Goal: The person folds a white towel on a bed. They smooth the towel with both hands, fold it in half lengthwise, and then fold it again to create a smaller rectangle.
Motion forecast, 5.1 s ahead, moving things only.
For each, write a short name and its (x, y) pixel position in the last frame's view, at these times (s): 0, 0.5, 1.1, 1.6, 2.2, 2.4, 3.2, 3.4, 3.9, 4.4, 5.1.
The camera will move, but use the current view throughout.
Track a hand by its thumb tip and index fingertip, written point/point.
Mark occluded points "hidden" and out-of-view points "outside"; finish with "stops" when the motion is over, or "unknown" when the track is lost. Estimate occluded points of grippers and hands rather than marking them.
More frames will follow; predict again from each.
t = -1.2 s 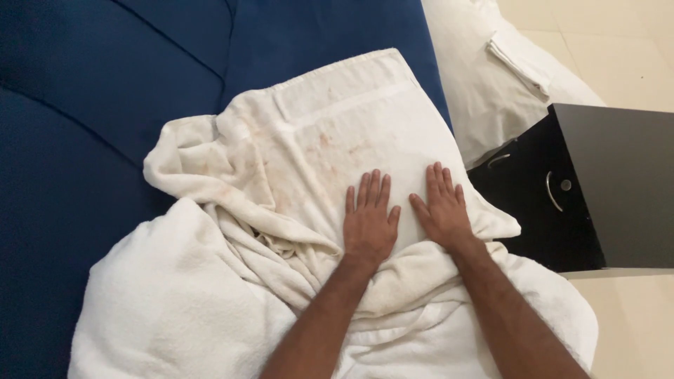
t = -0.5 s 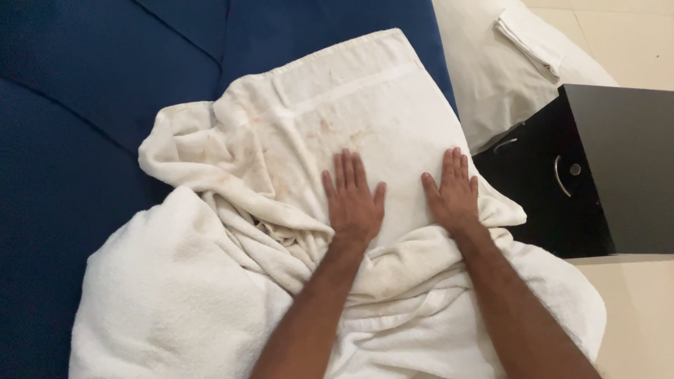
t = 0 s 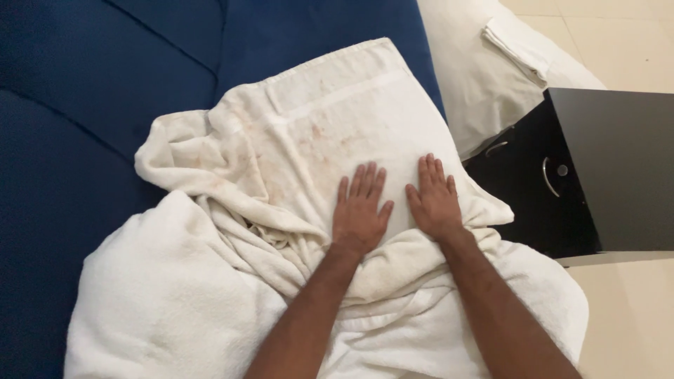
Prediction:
stained white towel: (330, 184) (330, 184) (337, 174) (346, 140) (341, 173) (350, 183) (358, 179) (358, 183) (346, 179) stops
left hand: (393, 204)/(384, 169) (374, 186)/(348, 156) (322, 152)/(316, 151) (282, 57)/(272, 51) (347, 151)/(343, 144) (381, 239)/(383, 211) (329, 250)/(331, 247) (347, 220)/(341, 217) (313, 155)/(293, 126) (313, 131)/(304, 106) (323, 128)/(282, 97)
right hand: (409, 188)/(426, 158) (431, 178)/(460, 159) (443, 148)/(451, 146) (409, 8)/(412, 2) (432, 139)/(439, 120) (457, 176)/(473, 169) (510, 197)/(515, 195) (484, 171)/(491, 157) (402, 154)/(411, 124) (384, 106)/(396, 86) (367, 57)/(372, 41)

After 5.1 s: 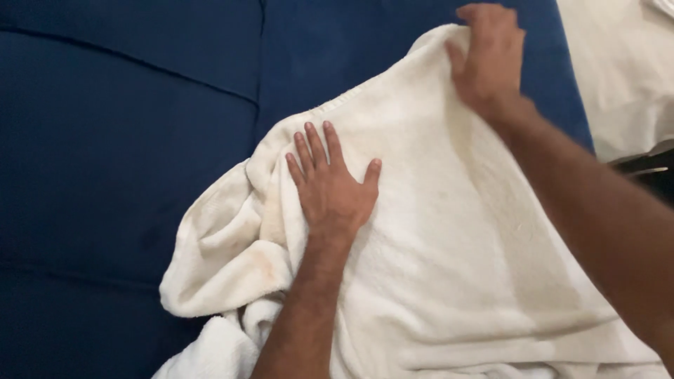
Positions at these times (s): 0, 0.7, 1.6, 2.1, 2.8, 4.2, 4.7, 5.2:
left hand: (381, 161)/(325, 120) (367, 151)/(332, 115) (410, 207)/(387, 165) (398, 207)/(364, 170) (418, 229)/(391, 189) (425, 192)/(413, 146) (424, 133)/(421, 88) (358, 132)/(330, 99)
right hand: (445, 49)/(455, 25) (413, 100)/(431, 54) (450, 183)/(464, 139) (484, 207)/(511, 161) (480, 231)/(505, 187) (448, 194)/(447, 149) (438, 119)/(446, 71) (451, 111)/(469, 69)

